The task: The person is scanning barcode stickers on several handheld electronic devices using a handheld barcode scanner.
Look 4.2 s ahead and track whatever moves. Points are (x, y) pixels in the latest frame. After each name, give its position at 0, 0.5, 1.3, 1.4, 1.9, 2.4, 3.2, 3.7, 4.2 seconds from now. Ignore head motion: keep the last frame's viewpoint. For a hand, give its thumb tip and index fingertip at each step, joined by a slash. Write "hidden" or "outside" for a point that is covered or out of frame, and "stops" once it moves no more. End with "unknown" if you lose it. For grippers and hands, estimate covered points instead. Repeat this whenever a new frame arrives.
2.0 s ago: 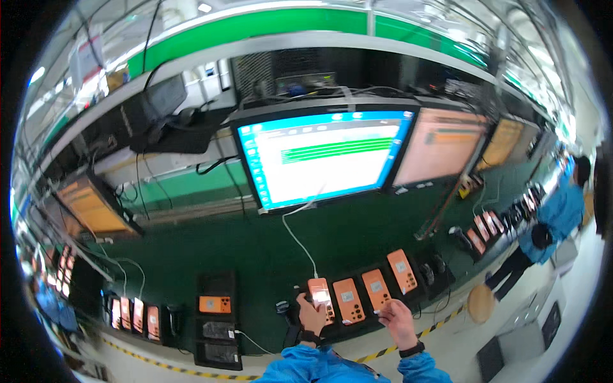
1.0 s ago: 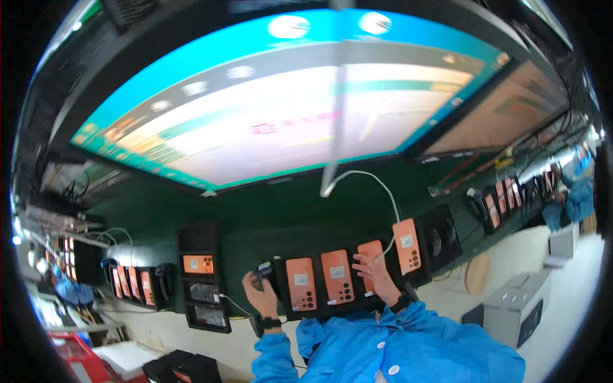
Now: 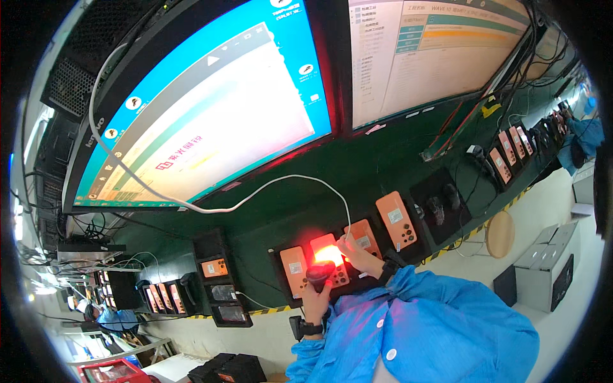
orange smartphone: (329, 259) (329, 259) (339, 270) (340, 269) (333, 279) (322, 252) (323, 253) (320, 249) (320, 249)
white USB cable: (211, 211) (259, 192) (231, 199) (239, 198) (195, 244) (209, 217) stops
black barcode scanner with grey head: (319, 275) (271, 269) (268, 259) stops
black barcode scanner: (436, 210) (436, 210) (436, 210) (436, 210) (436, 210) (436, 210) (426, 210) (434, 205) (409, 249)
left hand: (330, 281)/(323, 278) (283, 276)/(274, 274) (334, 271)/(330, 261) (335, 270)/(331, 260) (329, 278)/(327, 270) (320, 264)/(311, 252) (347, 279)/(348, 274) (350, 274)/(350, 269) (338, 265)/(339, 259)
right hand: (338, 245)/(338, 247) (330, 246)/(336, 246) (340, 249)/(339, 252) (341, 252)/(338, 249) (333, 271)/(330, 264) (386, 190)/(391, 185) (422, 213)/(424, 214) (436, 210)/(435, 209) (412, 256)/(412, 253)

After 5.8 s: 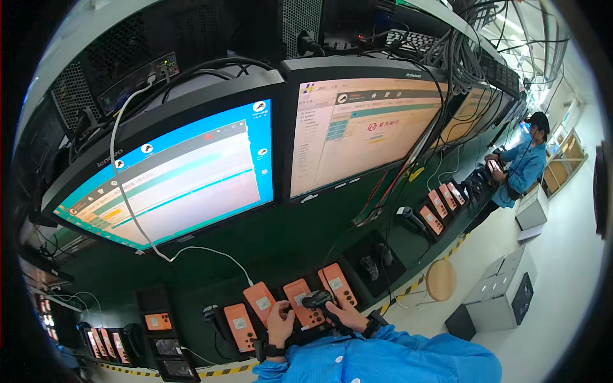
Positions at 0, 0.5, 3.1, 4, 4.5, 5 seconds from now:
black barcode scanner: (318, 301) (335, 286) hidden hidden hidden hidden
left hand: (292, 312)/(287, 303) (296, 312)/(289, 303) outside/(257, 382) outside (145, 382)/(146, 380) (110, 361)/(110, 360)
right hand: (327, 304)/(325, 301) (343, 292)/(342, 289) (259, 367)/(264, 368) outside (141, 368)/(145, 367) (122, 332)/(128, 329)

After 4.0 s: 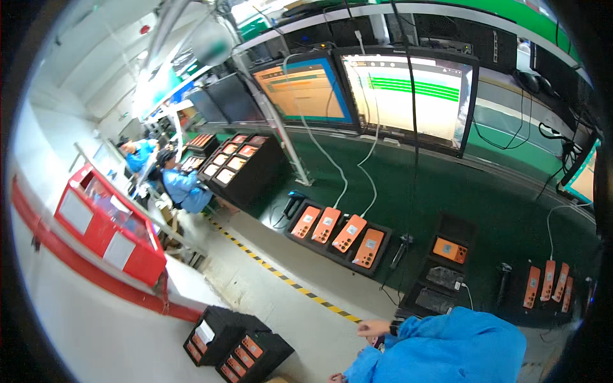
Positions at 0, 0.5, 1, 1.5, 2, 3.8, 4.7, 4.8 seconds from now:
orange smartphone: (306, 222) (306, 222) (306, 222) (306, 222) (306, 222) (306, 222) (336, 180) (333, 173)
orange smartphone: (326, 225) (326, 225) (326, 225) (326, 225) (323, 229) (322, 231) (354, 190) (351, 180)
orange smartphone: (350, 233) (350, 233) (350, 244) (342, 239) (340, 244) (341, 247) (368, 191) (364, 180)
orange smartphone: (369, 248) (369, 248) (369, 248) (369, 248) (369, 248) (369, 248) (389, 199) (386, 186)
black phone tray: (337, 235) (337, 235) (337, 235) (337, 235) (337, 235) (337, 235) (360, 191) (356, 182)
white USB cable: (314, 140) (314, 140) (314, 140) (314, 140) (314, 140) (304, 143) (274, 137) (275, 139)
white USB cable: (373, 148) (373, 148) (373, 148) (370, 164) (374, 160) (403, 157) stops
left hand: (339, 375)/(339, 372) (320, 292)/(321, 291) (290, 247)/(292, 246) (293, 237)/(294, 237) (327, 225)/(329, 222) (334, 215)/(331, 219) (273, 221)/(279, 229) (277, 224)/(283, 233)
right hand: (356, 336)/(358, 333) (351, 279)/(353, 281) (361, 235)/(371, 237) (358, 224)/(361, 230) (359, 234)/(360, 237) (375, 285)/(381, 293) (405, 219)/(405, 227) (403, 202)/(404, 206)

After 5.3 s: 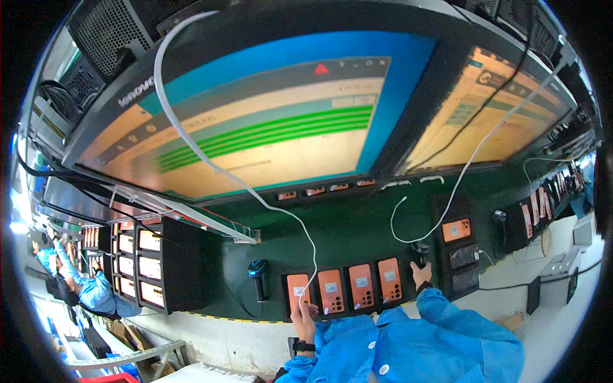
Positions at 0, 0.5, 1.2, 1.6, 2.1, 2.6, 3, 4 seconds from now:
white USB cable: (251, 191) (272, 230) (271, 210) (268, 232) (261, 216) (285, 205) (287, 206) (272, 208)
black barcode scanner: (420, 253) (407, 284) (408, 284) (404, 283) (406, 284) (412, 283) (406, 286) (402, 285)
left hand: (301, 302)/(310, 308) (329, 297)/(335, 302) (384, 282)/(377, 280) (382, 283)/(377, 276) (382, 279)/(376, 275) (384, 277)/(379, 273) (388, 275)/(381, 273) (381, 273)/(374, 272)
right hand: (414, 262)/(425, 258) (405, 299)/(407, 294) (407, 300)/(407, 296) (405, 300)/(404, 294) (403, 301)/(405, 296) (407, 300)/(408, 294) (402, 301)/(403, 296) (401, 299)/(402, 294)

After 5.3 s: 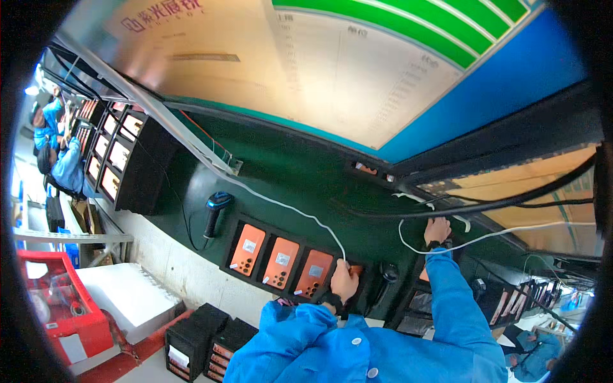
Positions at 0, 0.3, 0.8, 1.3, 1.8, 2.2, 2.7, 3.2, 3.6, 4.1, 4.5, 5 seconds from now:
white USB cable: (230, 180) (252, 178) (236, 173) (234, 166) (259, 167) (276, 171) (276, 171) (312, 145) (341, 150) (275, 118) (199, 106) (239, 159)
white USB cable: (455, 247) (439, 283) (421, 351) (447, 344) (444, 248) stops
blue and black barcode scanner: (217, 204) (217, 204) (217, 204) (217, 204) (217, 204) (225, 203) (237, 253) (220, 221) (214, 209) stops
orange smartphone: (247, 250) (247, 250) (247, 250) (247, 250) (247, 250) (247, 250) (247, 250) (247, 250) (252, 242) (250, 258) (242, 265) (247, 242)
orange smartphone: (352, 274) (354, 285) (352, 292) (352, 287) (349, 278) (349, 278) (349, 278) (349, 278) (349, 278) (349, 278) (349, 278) (354, 276)
left hand: (356, 272)/(346, 267) (351, 276)/(345, 271) (352, 288)/(348, 283) (348, 280)/(342, 274) (309, 285)/(310, 275) (225, 219)/(218, 211) (239, 270)/(240, 261) (226, 238)/(222, 225) (269, 254)/(264, 232) (257, 252)/(262, 245) (254, 263)/(257, 257) (249, 238)/(243, 222)
right hand: (430, 220)/(433, 219) (385, 244)/(384, 245) (365, 282)/(367, 280) (364, 277)/(365, 274) (309, 273)/(304, 269) (300, 268)/(288, 272) (279, 255)/(269, 254) (281, 258)/(274, 262) (288, 266)/(285, 265) (273, 248)/(274, 246) (255, 259)/(257, 256) (345, 289)/(358, 287)

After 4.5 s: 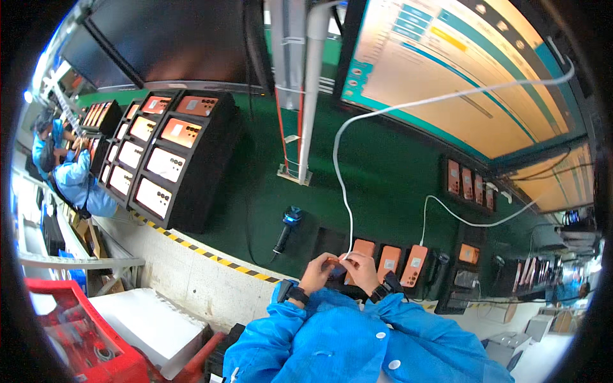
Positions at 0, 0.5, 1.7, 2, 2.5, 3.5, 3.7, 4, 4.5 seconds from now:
white USB cable: (359, 118) (409, 166) (409, 166) (409, 166) hidden hidden hidden hidden hidden
orange smartphone: (336, 269) (335, 247) hidden hidden hidden hidden hidden hidden hidden
orange smartphone: (414, 266) (411, 266) (398, 252) (398, 252) hidden hidden hidden hidden hidden
left hand: (332, 268)/(336, 262) (323, 246)/(317, 231) (384, 322)/(384, 315) (418, 346)/(417, 342) (473, 327)/(472, 324) (518, 261)/(516, 256) (515, 252)/(510, 249) (513, 256)/(509, 255) (523, 264)/(521, 262)
right hand: (342, 263)/(342, 260) (403, 280)/(411, 276) (384, 360)/(382, 357) (375, 373)/(371, 370) (437, 360)/(432, 358) (527, 268)/(527, 265) (527, 254)/(528, 251) (519, 257)/(520, 256) (525, 260)/(525, 258)

